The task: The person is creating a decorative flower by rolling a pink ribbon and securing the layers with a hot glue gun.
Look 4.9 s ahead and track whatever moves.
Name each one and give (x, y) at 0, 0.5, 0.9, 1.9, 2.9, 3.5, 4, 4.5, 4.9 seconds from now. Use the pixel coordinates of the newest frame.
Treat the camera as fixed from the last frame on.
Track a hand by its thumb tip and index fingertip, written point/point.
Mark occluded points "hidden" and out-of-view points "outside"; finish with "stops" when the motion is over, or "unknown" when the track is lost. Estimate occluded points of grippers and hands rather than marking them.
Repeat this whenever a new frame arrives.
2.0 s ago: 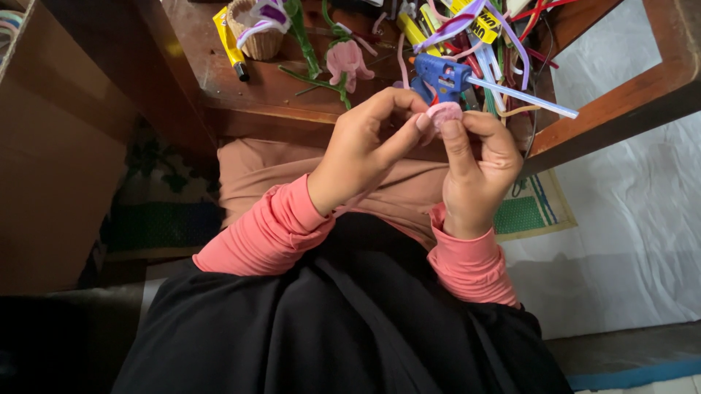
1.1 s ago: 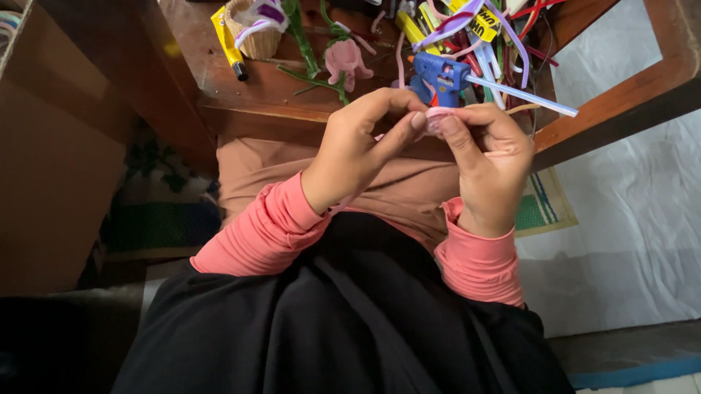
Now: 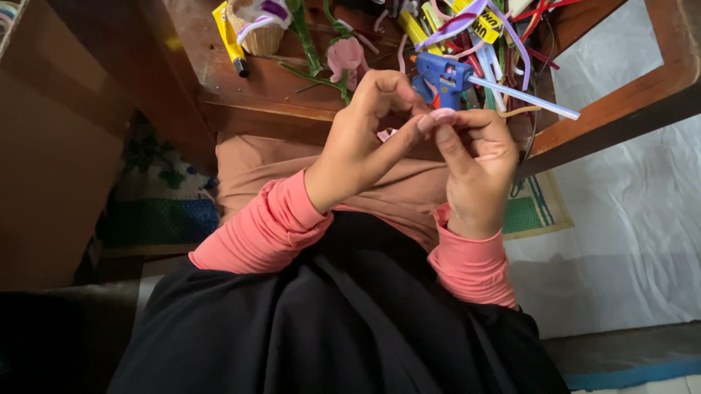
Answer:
pink pipe-cleaner ribbon coil: (441, 118) (448, 117) (444, 111) (430, 96) (433, 103) (431, 104) (433, 101) (415, 90) (403, 80)
left hand: (428, 127)/(412, 96) (425, 119)/(430, 109) (425, 114)/(427, 106) (413, 100)/(415, 92) (413, 104)/(417, 97) (408, 112)/(415, 89) (415, 108)/(419, 100) (398, 98)/(403, 91) (384, 87)/(392, 81)
right hand: (441, 130)/(452, 121) (447, 123)/(462, 121) (440, 121)/(454, 118) (438, 135)/(438, 107) (441, 118)/(457, 90) (433, 112)/(457, 88) (431, 111)/(460, 89) (480, 109)/(463, 90) (459, 126)/(460, 129)

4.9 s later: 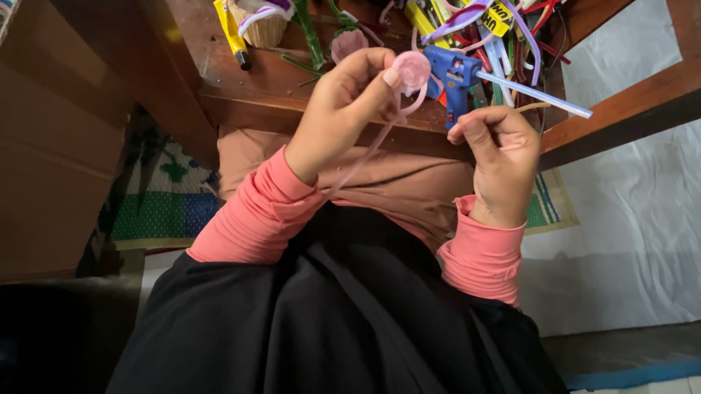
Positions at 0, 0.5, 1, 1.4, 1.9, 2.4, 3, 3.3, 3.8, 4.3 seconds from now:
pink pipe-cleaner ribbon coil: (411, 70) (396, 63) (386, 61) (386, 58) (409, 76) (421, 83) (423, 85) (424, 84) (425, 83) (430, 86)
blue hot glue gun: (453, 71) (453, 71) (463, 70) (541, 110) (501, 127) (486, 132) (484, 132) (491, 132) (495, 134) (497, 135)
left hand: (390, 78)/(399, 71) (376, 72)/(383, 64) (369, 69)/(376, 62) (369, 67)/(376, 60) (392, 87)/(400, 75) (403, 95)/(410, 84) (405, 97)/(412, 85) (406, 95)/(413, 84) (407, 94)/(414, 84) (410, 97)/(419, 85)
right hand: (467, 120)/(469, 122) (491, 126)/(499, 117) (458, 91)/(476, 85) (548, 137)/(566, 101) (488, 165)/(507, 138) (470, 166)/(501, 145) (470, 164)/(504, 144) (476, 164)/(505, 144) (480, 166)/(511, 145) (481, 166)/(511, 147)

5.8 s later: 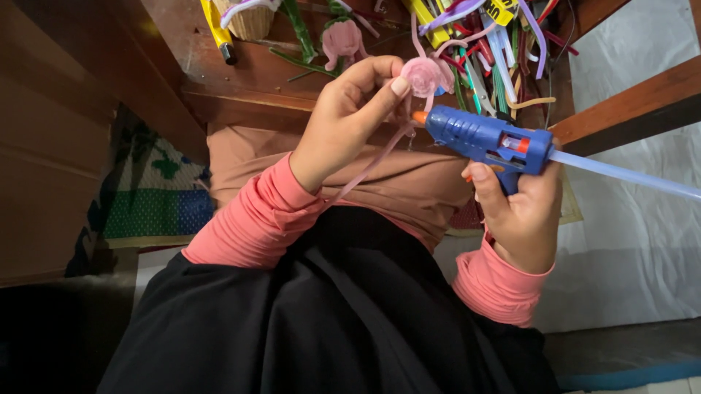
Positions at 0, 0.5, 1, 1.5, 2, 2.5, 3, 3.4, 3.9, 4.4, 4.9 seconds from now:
pink pipe-cleaner ribbon coil: (421, 78) (419, 78) (420, 77) (421, 76) (421, 77) (421, 78) (420, 76) (422, 75) (422, 77) (399, 56) (349, 27)
blue hot glue gun: (490, 140) (491, 141) (486, 140) (495, 143) (496, 136) (503, 136) (487, 141) (494, 142) (491, 140) (549, 120) (452, 67)
left hand: (401, 89)/(410, 78) (398, 90)/(408, 78) (400, 89)/(409, 78) (401, 87)/(410, 76) (400, 87)/(411, 76) (402, 90)/(410, 78) (400, 88)/(410, 77) (402, 87)/(413, 77) (402, 88)/(413, 78) (382, 69)/(395, 55) (333, 44)/(338, 25)
right hand: (476, 166)/(508, 146) (478, 167)/(510, 143) (474, 166)/(504, 145) (479, 168)/(507, 147) (479, 162)/(510, 142) (482, 163)/(519, 137) (473, 168)/(507, 143) (482, 170)/(517, 141) (477, 168)/(514, 136) (531, 141)/(567, 115) (449, 86)/(469, 77)

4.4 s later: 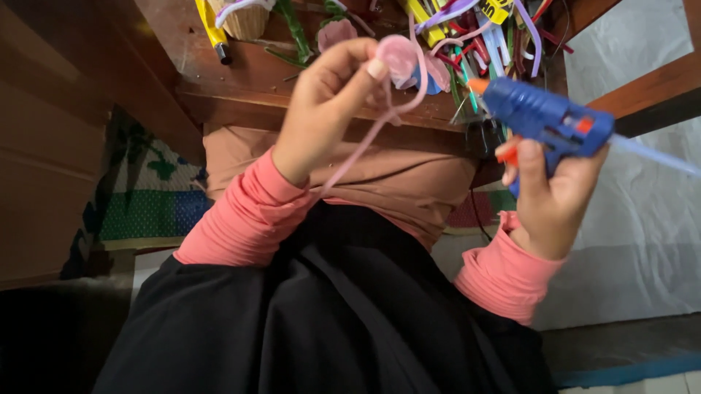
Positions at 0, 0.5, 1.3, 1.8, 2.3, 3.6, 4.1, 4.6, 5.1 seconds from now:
pink pipe-cleaner ribbon coil: (396, 57) (346, 28) (362, 36) (391, 75) (402, 76) (402, 80) (406, 86) (412, 85) (403, 96)
blue hot glue gun: (544, 120) (449, 68) (443, 53) stops
left hand: (379, 70)/(392, 56) (330, 45)/(336, 26) (343, 49)/(350, 33) (379, 81)/(378, 68) (380, 73)/(385, 61) (380, 88)/(384, 78) (383, 90)/(385, 80) (388, 89)/(390, 84) (388, 94)/(395, 91)
right hand: (527, 140)/(562, 115) (446, 86)/(465, 78) (460, 111)/(471, 111) (397, 81)/(397, 56) (410, 79)/(412, 70) (416, 90)/(419, 81) (402, 100)/(407, 81) (416, 88)/(414, 80) (402, 96)/(409, 101)

